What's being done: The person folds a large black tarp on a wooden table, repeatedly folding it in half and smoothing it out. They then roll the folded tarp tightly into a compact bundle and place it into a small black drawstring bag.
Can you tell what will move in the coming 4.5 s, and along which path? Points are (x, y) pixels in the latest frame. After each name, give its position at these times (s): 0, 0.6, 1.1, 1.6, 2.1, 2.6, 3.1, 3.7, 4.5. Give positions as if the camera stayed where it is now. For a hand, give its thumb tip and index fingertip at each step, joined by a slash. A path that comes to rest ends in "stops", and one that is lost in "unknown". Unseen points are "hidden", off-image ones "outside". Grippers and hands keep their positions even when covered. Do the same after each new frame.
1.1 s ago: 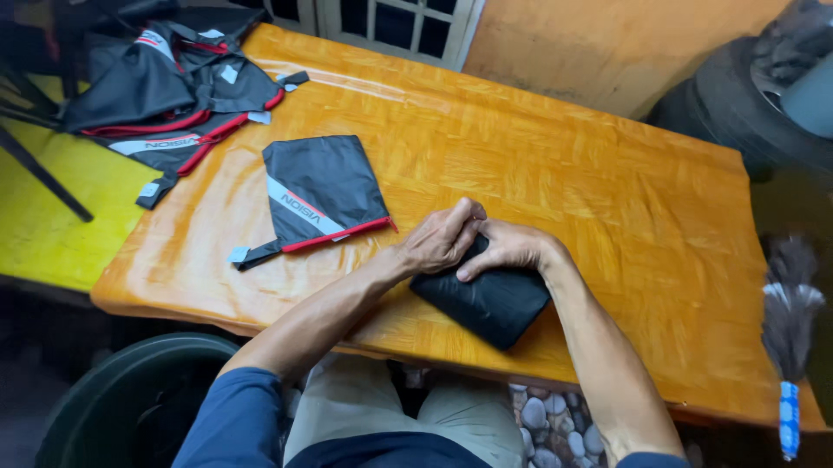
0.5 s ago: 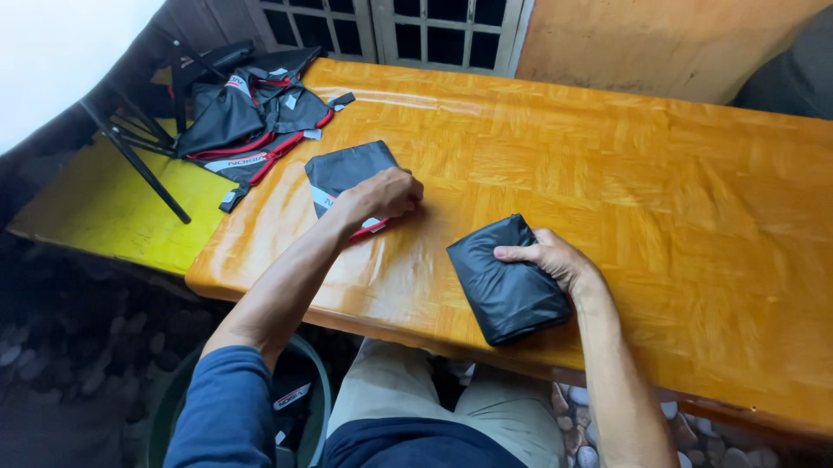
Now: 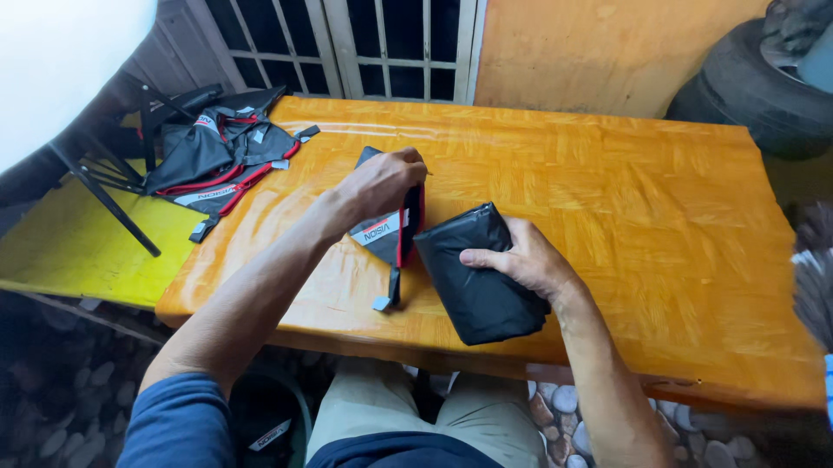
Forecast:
folded black tarp: (479, 276) (488, 253) (475, 259) (477, 275) (452, 289) hidden hidden hidden hidden
black pouch with red zipper: (385, 214) (401, 173) (414, 171) (443, 184) (453, 218) (458, 248) (444, 243) (452, 234) (458, 241)
left hand: (418, 190)/(421, 190) (438, 210)/(461, 193) (438, 222)/(458, 200) (432, 234)/(392, 194) (460, 275)/(443, 244) (459, 312)/(430, 259) (452, 286)/(439, 243) (460, 279)/(451, 243) (455, 300)/(447, 264)
right hand: (452, 267)/(463, 250) (450, 246)/(465, 219) (446, 253)/(462, 212) (465, 253)/(489, 222) (483, 293)/(503, 220) (475, 308)/(497, 283) (464, 267)/(474, 239) (457, 248)/(480, 220) (456, 297)/(465, 259)

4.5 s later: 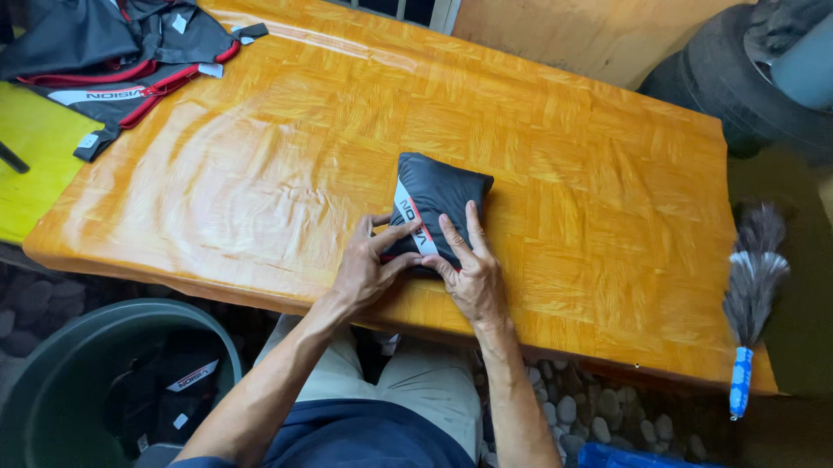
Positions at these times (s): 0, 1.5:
left hand: (421, 268)/(418, 228) (406, 266)/(409, 244)
right hand: (423, 266)/(440, 225) (431, 266)/(429, 252)

